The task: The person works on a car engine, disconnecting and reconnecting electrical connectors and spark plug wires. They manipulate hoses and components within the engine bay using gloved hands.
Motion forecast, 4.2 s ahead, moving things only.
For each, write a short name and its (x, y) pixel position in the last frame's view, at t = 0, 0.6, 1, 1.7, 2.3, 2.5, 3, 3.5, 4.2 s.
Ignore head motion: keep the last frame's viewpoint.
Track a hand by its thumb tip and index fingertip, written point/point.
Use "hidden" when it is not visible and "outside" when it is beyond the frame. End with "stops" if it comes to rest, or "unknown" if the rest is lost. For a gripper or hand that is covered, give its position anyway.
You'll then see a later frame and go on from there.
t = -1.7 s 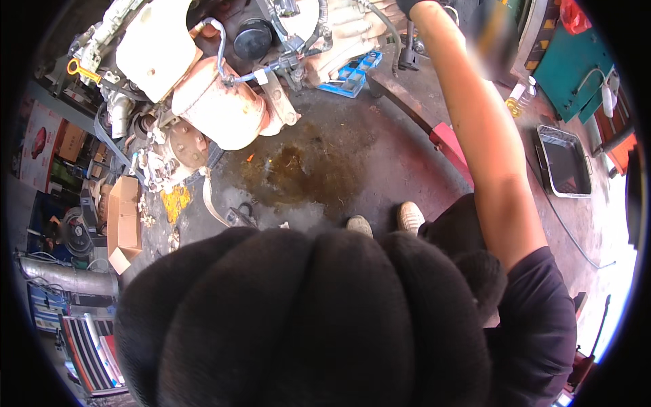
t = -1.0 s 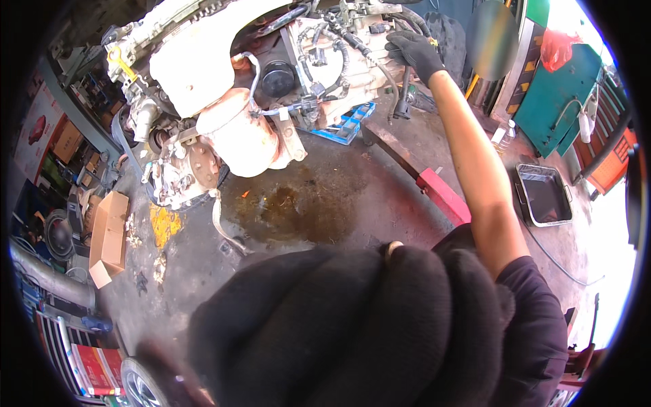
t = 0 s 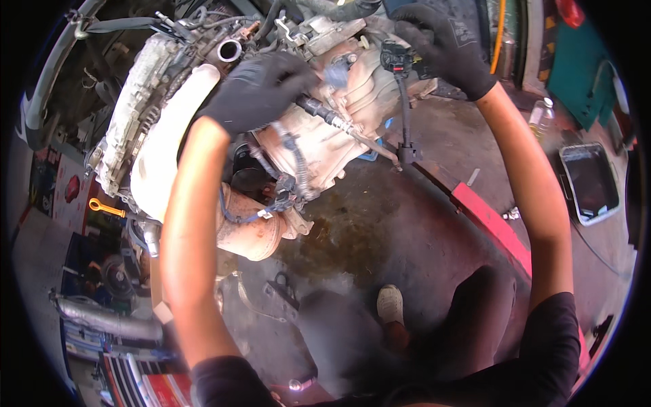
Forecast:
black corrugated wiring harness with connectors: (295, 158) (260, 160) (266, 166) (278, 137) (293, 106) (322, 106) (319, 97) (322, 95) (312, 83)
left hand: (308, 77)/(303, 70) (260, 105)/(265, 87) (260, 94)/(267, 71) (349, 115)/(321, 81) (275, 88)/(266, 60) (302, 70)/(294, 52) (290, 69)/(283, 61) (289, 65)/(279, 56) (279, 69)/(270, 62)
right hand: (405, 30)/(397, 14) (385, 56)/(387, 43) (376, 58)/(380, 51) (385, 55)/(385, 46) (344, 67)/(334, 55) (323, 66)/(333, 40) (313, 66)/(347, 37) (300, 70)/(315, 31) (298, 64)/(314, 43)

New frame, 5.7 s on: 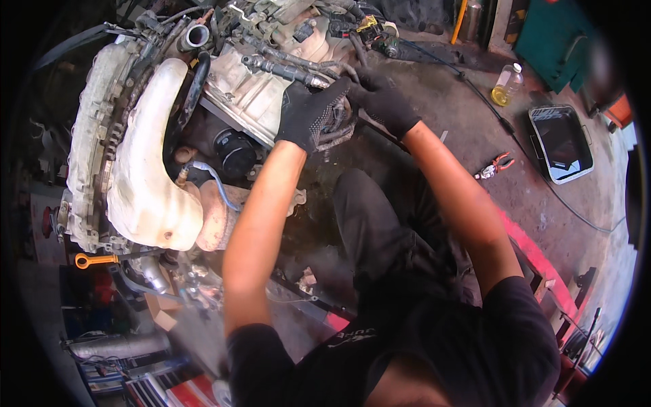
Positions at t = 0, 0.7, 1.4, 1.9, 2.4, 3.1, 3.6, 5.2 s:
black corrugated wiring harness with connectors: (341, 107) (340, 141) (342, 153) (325, 152) (325, 158) (320, 158) (322, 149) (317, 140)
left hand: (341, 80)/(342, 84) (350, 122)/(346, 117) (333, 117)/(319, 101) (302, 113)/(288, 109) (298, 78)/(293, 43) (291, 54)/(275, 42) (295, 45)/(272, 44) (249, 52)/(252, 48)
right hand: (344, 83)/(345, 78) (339, 94)/(337, 70) (346, 109)/(330, 92) (330, 48)/(329, 35) (309, 69)/(302, 51) (371, 3)/outside (335, 7)/outside (263, 50)/(305, 5)

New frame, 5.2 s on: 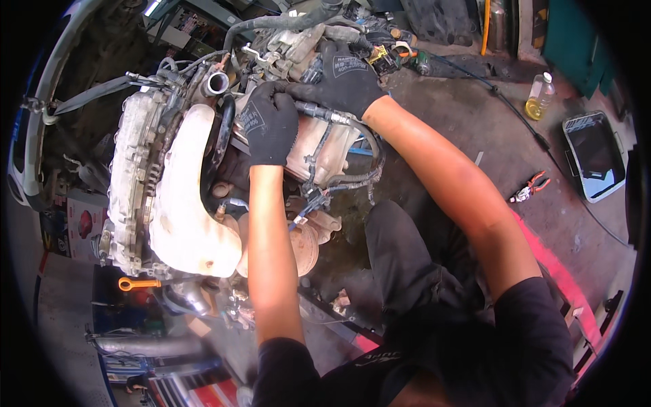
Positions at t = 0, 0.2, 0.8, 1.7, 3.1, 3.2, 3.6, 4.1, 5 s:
black corrugated wiring harness with connectors: (351, 178) (349, 175) (350, 180) (354, 195) (338, 181) (338, 171) hidden hidden (384, 172)
left hand: (279, 94)/(282, 88) (282, 92)/(286, 86) (287, 95)/(289, 87) (333, 95)/(308, 85) (340, 118)/(327, 101) (340, 119)/(326, 105) (353, 123)/(340, 111) (345, 122)/(338, 110) (366, 107)/(357, 96)
right hand: (293, 91)/(329, 40) (293, 88)/(324, 40) (313, 93)/(319, 57) (341, 139)/(343, 120) (347, 178)/(355, 155) (349, 177)/(354, 154) (344, 182)/(351, 149) (350, 186)/(351, 160) (367, 116)/(365, 93)

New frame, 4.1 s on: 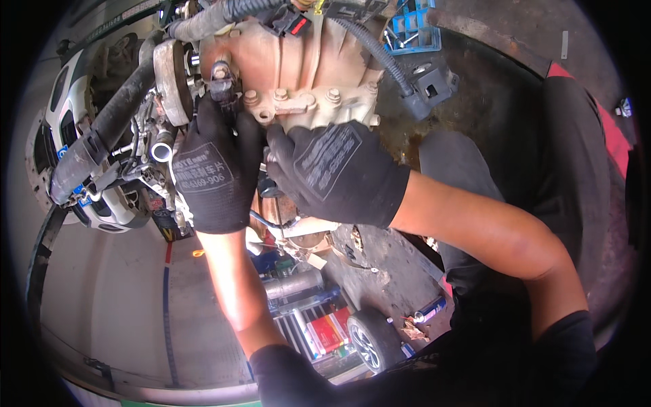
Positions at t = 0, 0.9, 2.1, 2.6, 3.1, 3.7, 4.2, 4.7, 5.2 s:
black corrugated wiring harness with connectors: hidden (345, 136) (301, 173) (302, 172) (305, 172) (302, 178) (298, 185) (315, 177) (333, 169)
thin flat metal blade: (565, 44) (565, 44) (565, 44) (579, 45) (575, 44) (569, 41) (569, 45) (523, 35) (369, 47)
left hand: (250, 108)/(237, 99) (257, 76)/(245, 68) (217, 111)/(193, 93) unknown
right hand: (294, 175)/(289, 141) (275, 79)/(246, 59) (568, 53)/(565, 39) (580, 52)/(580, 51) (583, 58)/(584, 57) (575, 58)/(574, 59) (576, 58)/(578, 60) (575, 54)/(578, 57) (445, 19)/outside

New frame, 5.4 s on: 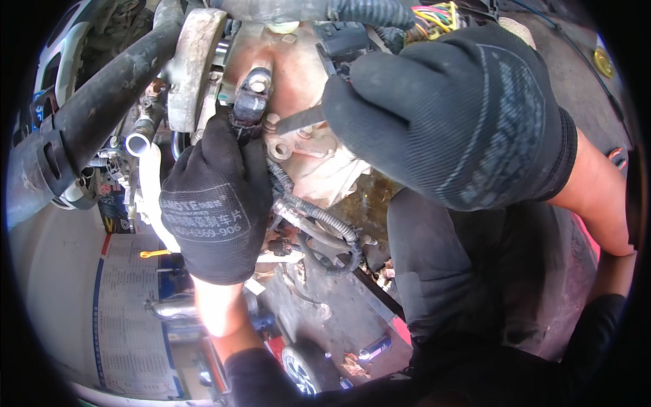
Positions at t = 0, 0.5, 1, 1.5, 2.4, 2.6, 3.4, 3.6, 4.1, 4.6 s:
black corrugated wiring harness with connectors: (323, 217) (322, 221) (321, 223) (324, 221) (337, 221) (327, 219) (342, 171) (342, 171) (342, 171) (335, 171)
thin flat metal blade: (300, 120) (277, 128) (268, 134) (280, 135) (297, 137) (276, 177) hidden hidden hidden hidden
left hand: (246, 137)/(230, 120) (250, 154)/(231, 119) (241, 153)/(225, 120) (244, 160)/(233, 149) (247, 180)/(226, 154) (258, 256)/(224, 244) (397, 284)/(378, 281) (382, 337)/(356, 335) (337, 294)/(315, 292) (277, 224)/(263, 212)
right hand: (415, 119)/(368, 88) (364, 134)/(317, 99) (336, 155)/(300, 109) (305, 184)/(282, 124) (299, 17)/(257, 2) (338, 81)/(283, 84) (588, 203)/(588, 202) (599, 212)/(601, 197) (598, 210)/(610, 194) (575, 122)/(572, 119)

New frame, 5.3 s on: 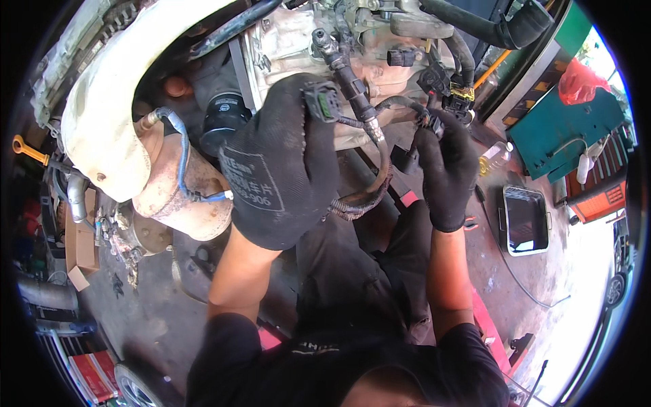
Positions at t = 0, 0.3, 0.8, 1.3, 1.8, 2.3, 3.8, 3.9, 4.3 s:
black corrugated wiring harness with connectors: (354, 122) (339, 124) (341, 156) (364, 157) (364, 134) (346, 112) (328, 86) (332, 86) (326, 94)
left hand: (318, 110)/(315, 92) (302, 118)/(301, 109) (305, 148)/(307, 138) (312, 148)/(316, 135) (317, 136)/(320, 126) (295, 125)/(295, 102) (273, 68)/(283, 53) (279, 67)/(285, 54) (300, 62)/(289, 62)
right hand: (415, 136)/(422, 117) (380, 124)/(398, 88) (325, 161)/(341, 120) (321, 151)/(337, 112) (335, 136)/(347, 101) (413, 132)/(411, 130) (368, 115)/(359, 101) (370, 112)/(360, 98) (372, 101)/(363, 86)

